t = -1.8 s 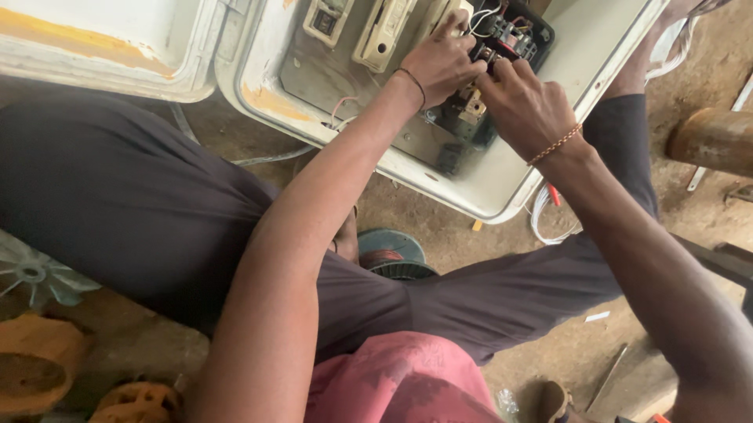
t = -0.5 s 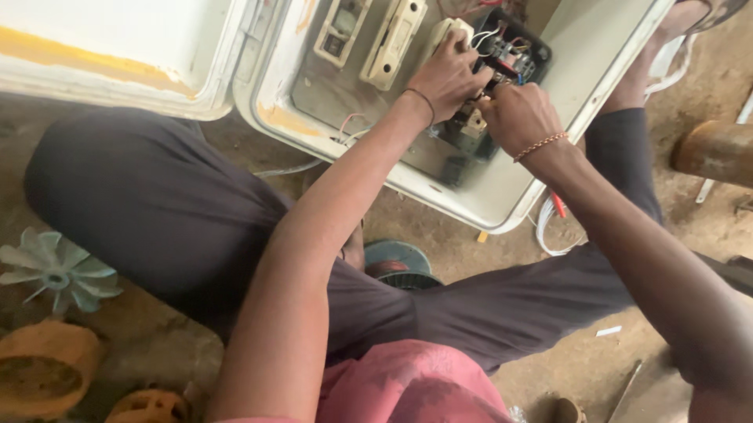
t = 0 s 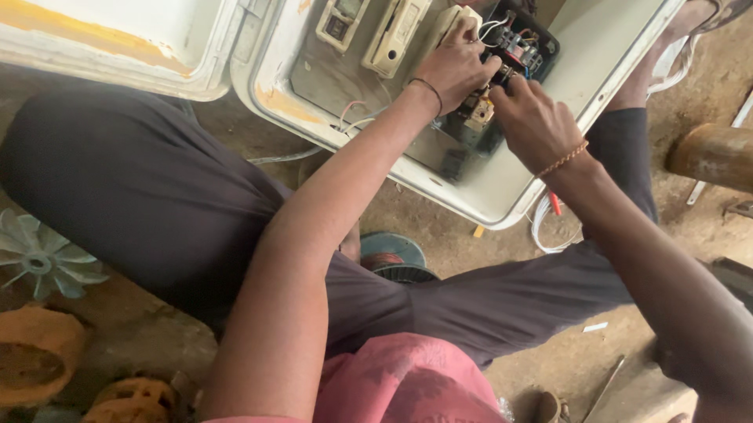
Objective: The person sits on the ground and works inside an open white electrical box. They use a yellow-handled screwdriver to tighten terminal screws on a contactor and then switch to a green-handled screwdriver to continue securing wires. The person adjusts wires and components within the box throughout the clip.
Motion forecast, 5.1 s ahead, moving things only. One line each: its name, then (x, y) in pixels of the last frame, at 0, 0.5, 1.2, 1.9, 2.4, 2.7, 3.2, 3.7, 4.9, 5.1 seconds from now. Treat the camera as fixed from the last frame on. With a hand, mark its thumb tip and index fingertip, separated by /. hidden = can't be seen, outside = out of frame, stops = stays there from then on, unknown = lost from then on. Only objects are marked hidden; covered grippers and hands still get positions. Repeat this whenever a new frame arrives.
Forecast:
left hand: (476, 66)/(487, 61) (478, 64)/(485, 62) (477, 65)/(488, 60) (474, 65)/(485, 63) (474, 68)/(487, 63) (471, 68)/(484, 61) (479, 74)/(483, 64) (473, 69)/(490, 60) (491, 56)/(484, 40) (465, 120)/(446, 99)
right hand: (504, 111)/(501, 98) (504, 110)/(504, 104) (511, 104)/(489, 89) (510, 107)/(493, 91) (508, 109)/(492, 91) (506, 115)/(499, 103) (506, 113)/(497, 100) (508, 112)/(497, 95) (553, 202)/(560, 192) (556, 199)/(558, 203)

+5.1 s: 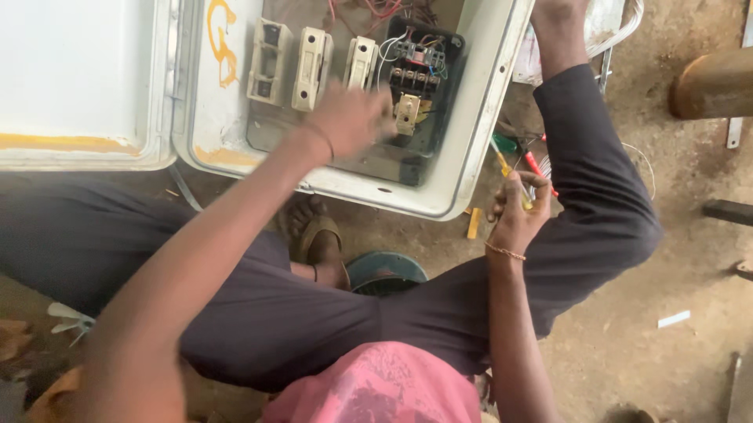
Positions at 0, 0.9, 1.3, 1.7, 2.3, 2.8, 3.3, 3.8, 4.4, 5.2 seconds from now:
yellow-handled screwdriver: (509, 174) (532, 150) (508, 137) (503, 140) (503, 142) (500, 147) (498, 148) (514, 135) hidden hidden
large green-handled screwdriver: (506, 143) (506, 143) (506, 143) (506, 143) (506, 143) (506, 143) (506, 143) (506, 143) (506, 143) (521, 125)
left hand: (394, 128)/(375, 116) (401, 118)/(402, 91) (391, 98)/(403, 44) (398, 86)/(403, 51) (400, 83)/(402, 64) (394, 82)/(404, 54) (395, 75)/(398, 63) (399, 77)/(402, 63) (400, 41)/(415, 8) (406, 38)/(420, 21)
right hand: (512, 177)/(517, 180) (526, 156)/(536, 141) (503, 141)/(512, 127) (501, 140)/(506, 133) (502, 141)/(503, 133) (500, 146)/(500, 140) (497, 147)/(496, 141) (522, 142)/(517, 130) (464, 190)/(472, 182) (542, 146)/(547, 141)

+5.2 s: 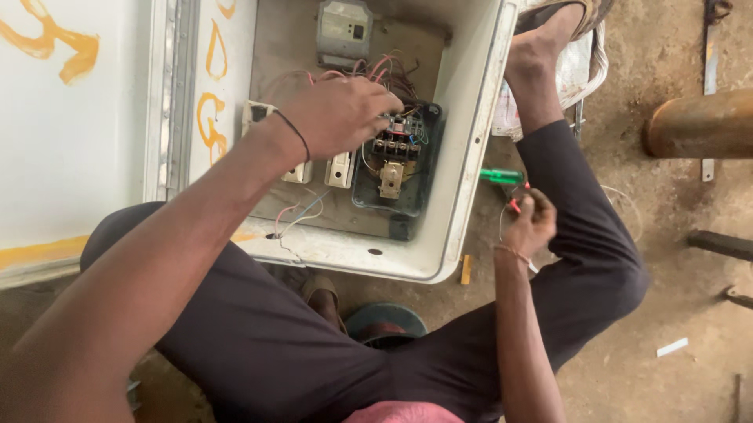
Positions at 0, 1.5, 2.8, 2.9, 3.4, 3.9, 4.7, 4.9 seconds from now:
large green-handled screwdriver: (502, 177) (421, 59) (392, 102) (392, 102) (385, 113) (387, 116) (373, 116) (369, 116)
left hand: (384, 126)/(396, 109) (417, 136)/(434, 133) (380, 148)/(397, 143) (376, 146)/(395, 140) (376, 147)/(400, 141) (370, 148)/(385, 141) (368, 149)/(380, 147) (369, 158)/(376, 146)
right hand: (525, 195)/(529, 189) (426, 99)/(433, 25) (394, 139)/(396, 106) (395, 139)/(398, 105) (397, 146)/(391, 120) (380, 146)/(369, 135) (383, 141)/(372, 130) (366, 138)/(357, 125)

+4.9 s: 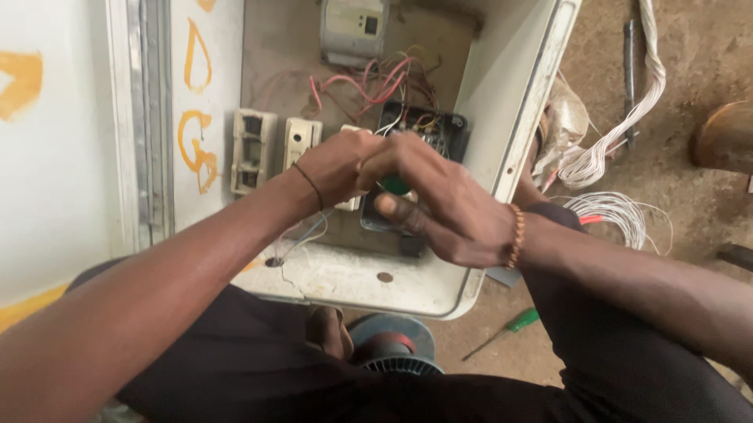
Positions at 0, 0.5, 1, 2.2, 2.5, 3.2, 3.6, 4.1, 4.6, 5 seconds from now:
large green-handled screwdriver: (394, 183) (410, 162) hidden (414, 168) (410, 184) (419, 153) (422, 176) (396, 170) (380, 189) (377, 192)
left hand: (384, 177)/(392, 164) (396, 168)/(394, 161) (412, 184)/(428, 165) (397, 168)/(402, 158) (395, 174)/(402, 165) (406, 170)/(425, 147) (407, 169)/(426, 156) (394, 180)/(396, 158) (384, 187)/(390, 162) (383, 185)/(390, 164)
right hand: (388, 202)/(377, 182) (393, 185)/(398, 162) (413, 193)/(353, 174) (451, 194)/(393, 187) (435, 218)/(387, 206) (442, 169)/(395, 159) (437, 189)/(403, 182) (383, 191)/(386, 159) (373, 208)/(367, 175) (373, 204)/(366, 175)

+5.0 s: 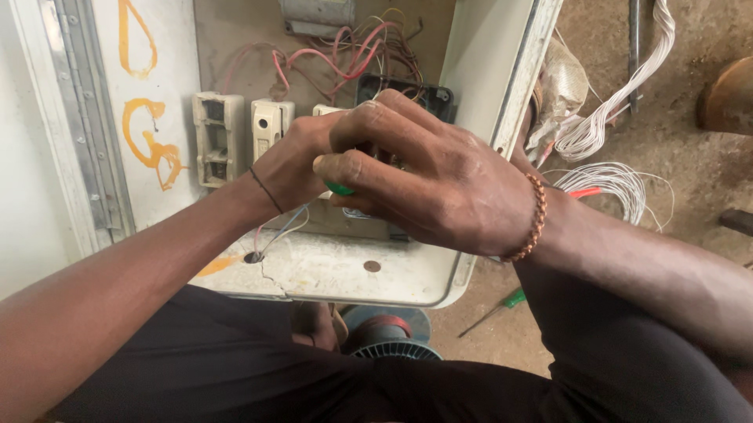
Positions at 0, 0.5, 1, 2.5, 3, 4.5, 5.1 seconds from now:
large green-handled screwdriver: (339, 187) (334, 182) (348, 181) (349, 188) hidden (380, 173) (389, 188)
left hand: (360, 169)/(366, 146) (363, 173)/(364, 142) (371, 170)/(371, 137) (368, 170)/(370, 144) (383, 159)/(391, 126) (374, 177)/(383, 159) (378, 171)/(379, 153)
right hand: (337, 200)/(322, 169) (337, 200)/(315, 162) (341, 202)/(333, 165) (348, 198)/(335, 168) (368, 178)/(399, 198) (372, 211)/(340, 177) (346, 230)/(344, 206)

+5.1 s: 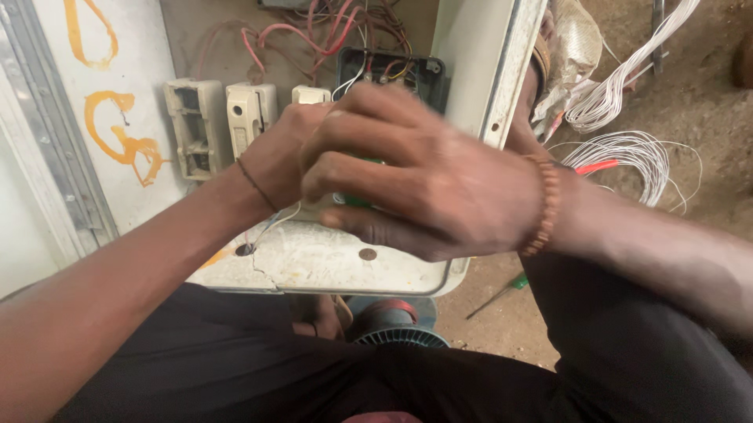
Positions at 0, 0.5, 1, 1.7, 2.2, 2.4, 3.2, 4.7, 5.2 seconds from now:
large green-handled screwdriver: (359, 176) hidden hidden (374, 167) (354, 148) (367, 134) (365, 148) (347, 164) (355, 141)
left hand: (364, 153)/(365, 133) (362, 154)/(356, 137) (369, 167)/(377, 142) (366, 147)/(372, 120) (363, 146)/(378, 122) (366, 159)/(372, 144) (369, 149)/(365, 144) (363, 148)/(364, 142) (362, 154)/(369, 134)
right hand: (311, 227)/(309, 198) (317, 191)/(357, 193) (383, 203)/(324, 190) (364, 243)/(302, 208) (368, 219)/(319, 181) (370, 200)/(323, 182) (349, 212)/(309, 173) (372, 219)/(330, 180) (347, 200)/(305, 160)

